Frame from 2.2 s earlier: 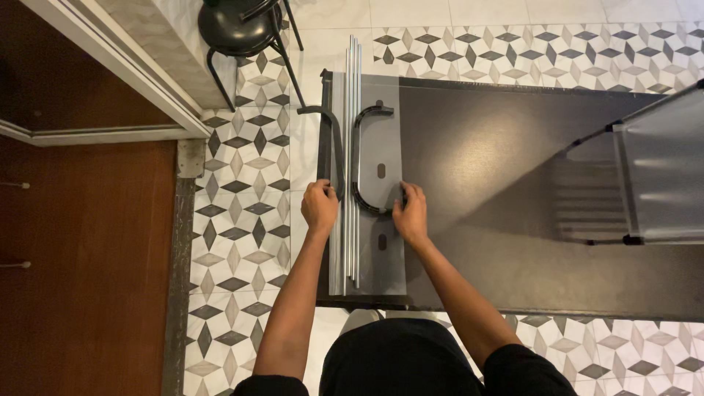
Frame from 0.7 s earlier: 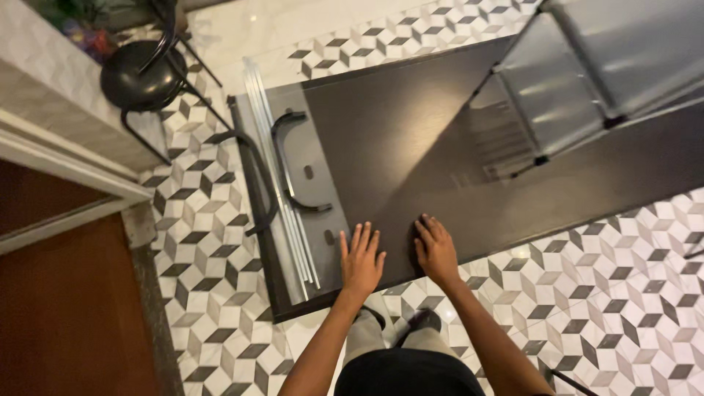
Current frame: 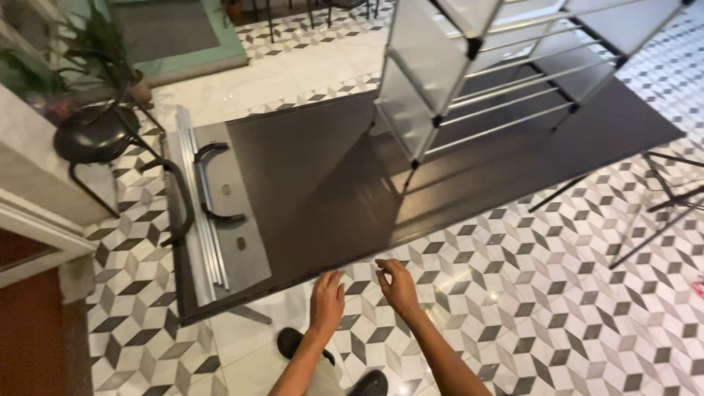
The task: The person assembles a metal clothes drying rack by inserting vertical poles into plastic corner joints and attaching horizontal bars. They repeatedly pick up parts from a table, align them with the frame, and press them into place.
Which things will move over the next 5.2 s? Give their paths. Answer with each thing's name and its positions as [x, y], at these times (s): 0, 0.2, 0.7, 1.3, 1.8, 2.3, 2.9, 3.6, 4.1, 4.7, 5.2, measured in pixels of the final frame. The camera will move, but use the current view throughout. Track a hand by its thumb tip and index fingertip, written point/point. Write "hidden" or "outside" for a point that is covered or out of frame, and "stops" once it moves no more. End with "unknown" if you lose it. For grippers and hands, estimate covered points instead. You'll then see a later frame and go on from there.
left hand: [342, 285]/[341, 272] [370, 289]/[367, 286] [413, 243]/[404, 244] [416, 163]/[416, 140] [430, 129]/[429, 116] [462, 34]/[457, 17] outside outside outside outside outside
right hand: [378, 272]/[377, 262] [388, 269]/[391, 269] [421, 225]/[421, 225] [429, 155]/[405, 152] [448, 104]/[437, 102] [495, 27]/[489, 15] outside outside outside outside outside

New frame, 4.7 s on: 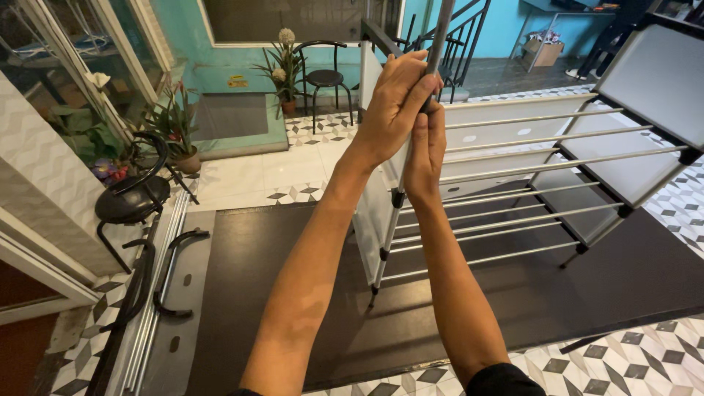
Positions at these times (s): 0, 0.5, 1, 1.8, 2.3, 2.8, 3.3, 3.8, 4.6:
left hand: [429, 79]/[435, 87] [431, 83]/[436, 89] [433, 83]/[448, 83] [418, 87]/[439, 80] [422, 93]/[445, 94] [420, 90]/[434, 94] [419, 86]/[436, 92] [419, 83]/[442, 81] [431, 83]/[444, 87]
right hand: [424, 114]/[410, 103] [424, 117]/[410, 105] [422, 121]/[417, 104] [422, 120]/[420, 109] [429, 120]/[422, 114] [428, 120]/[417, 127] [429, 116]/[415, 135] [421, 116]/[427, 107] [435, 117]/[431, 108]

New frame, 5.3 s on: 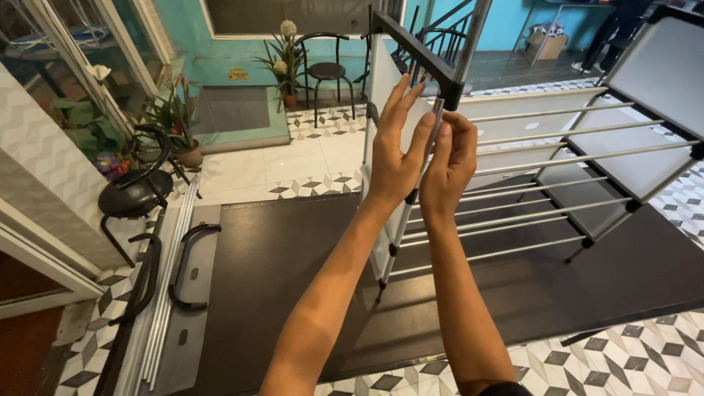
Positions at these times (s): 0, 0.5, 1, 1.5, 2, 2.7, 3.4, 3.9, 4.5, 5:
black plastic crossbar with two short metal tubes: [412, 48] [412, 48] [412, 48] [412, 48] [412, 48] [412, 48] [412, 48] [390, 44] [393, 42] [360, 58]
left hand: [430, 119]/[421, 88] [432, 124]/[403, 86] [426, 112]/[409, 85] [376, 103]/[353, 79] [464, 122]/[464, 100] [389, 73]/[374, 36] [390, 49]/[390, 6] [369, 44]/[359, 6] [370, 36]/[357, 2] [342, 34]/[336, 28]
right hand: [447, 127]/[443, 116] [448, 110]/[436, 105] [407, 76]/[402, 70] [379, 58]/[374, 53] [357, 34]/[348, 32] [360, 32]/[343, 33] [358, 39]/[342, 30] [351, 40]/[332, 34] stops

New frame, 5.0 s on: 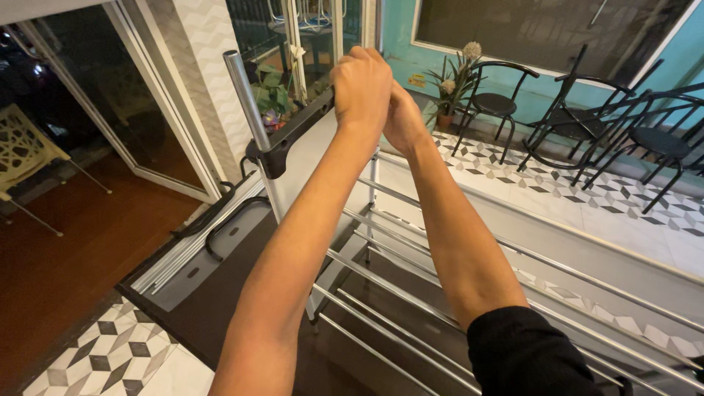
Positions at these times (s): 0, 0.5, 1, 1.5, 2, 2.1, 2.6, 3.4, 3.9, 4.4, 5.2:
black plastic crossbar with two short metal tubes: [327, 101] [327, 100] [325, 98] [320, 96] [320, 93] [320, 94] [320, 78] [310, 108] [320, 129] [297, 176] [266, 263]
left hand: [365, 71]/[358, 63] [366, 72]/[360, 68] [362, 68]/[356, 66] [363, 63]/[358, 63] [361, 61]/[354, 57] [362, 58]/[354, 56] [373, 34]/[365, 19] [369, 72]/[363, 60] [392, 94]/[390, 88] [420, 156]/[400, 146] [242, 227]/[217, 183]
right hand: [384, 81]/[368, 70] [381, 83]/[371, 72] [378, 87]/[369, 80] [380, 81]/[369, 81] [381, 79]/[374, 88] [381, 81]/[376, 90] [386, 78]/[376, 85] [392, 76]/[387, 90] [437, 89]/[425, 90] [441, 155]/[432, 140] [490, 258]/[488, 244]

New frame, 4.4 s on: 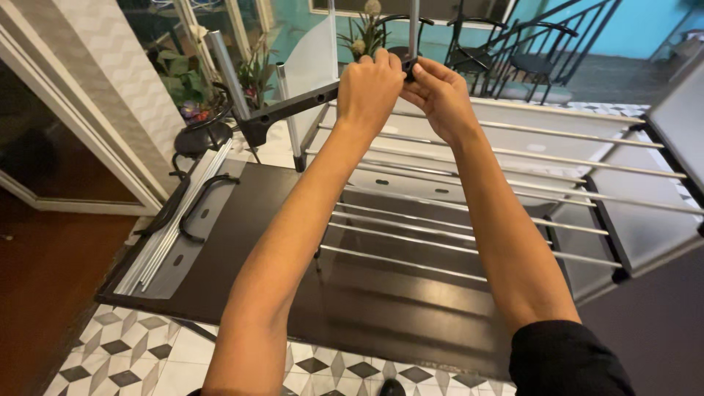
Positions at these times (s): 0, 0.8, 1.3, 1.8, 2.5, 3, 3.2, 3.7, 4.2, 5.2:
black plastic crossbar with two short metal tubes: [330, 93] [355, 138] [393, 180] [402, 231] [397, 343] [355, 356] [322, 359] [220, 385] [170, 367] [157, 218]
left hand: [401, 75]/[384, 69] [293, 149]/[264, 115] [327, 183]/[310, 149] [321, 226]/[308, 200] [344, 377]/[335, 370] outside outside/[296, 395] outside outside/[181, 394] [183, 295]/[175, 286]
right hand: [419, 67]/[407, 60] [473, 133]/[468, 126] [514, 177]/[508, 161] [507, 210]/[500, 195] [428, 286]/[435, 257] [373, 319]/[371, 299] [347, 329]/[347, 304] [293, 336]/[297, 319] [262, 325]/[271, 305] [225, 248]/[234, 234]

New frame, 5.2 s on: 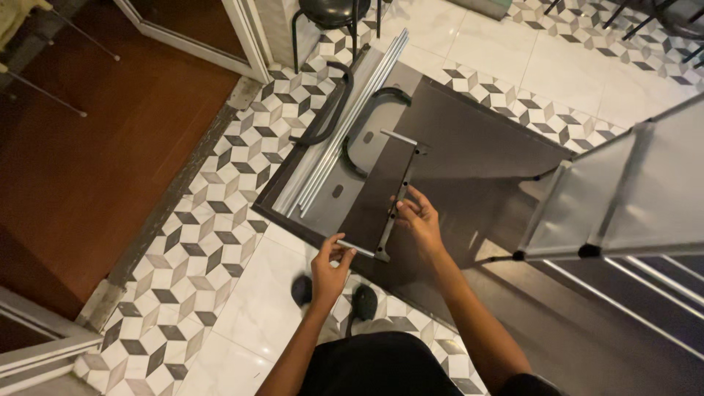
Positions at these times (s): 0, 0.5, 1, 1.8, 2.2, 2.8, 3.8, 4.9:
black plastic crossbar with two short metal tubes: [400, 198] [406, 134] [395, 80] [397, 74] [394, 73] [376, 82] stops
left hand: [355, 250]/[345, 234] [364, 199]/[357, 189] [361, 144]/[357, 138] [360, 141]/[356, 136] [356, 136]/[355, 130] [363, 138]/[363, 121] [389, 221]/[400, 202] outside
right hand: [401, 205]/[406, 186] [409, 165]/[411, 156] [402, 125]/[402, 124] [397, 118]/[403, 117] [394, 122]/[399, 121] [404, 134]/[408, 131] [426, 219]/[440, 211] outside

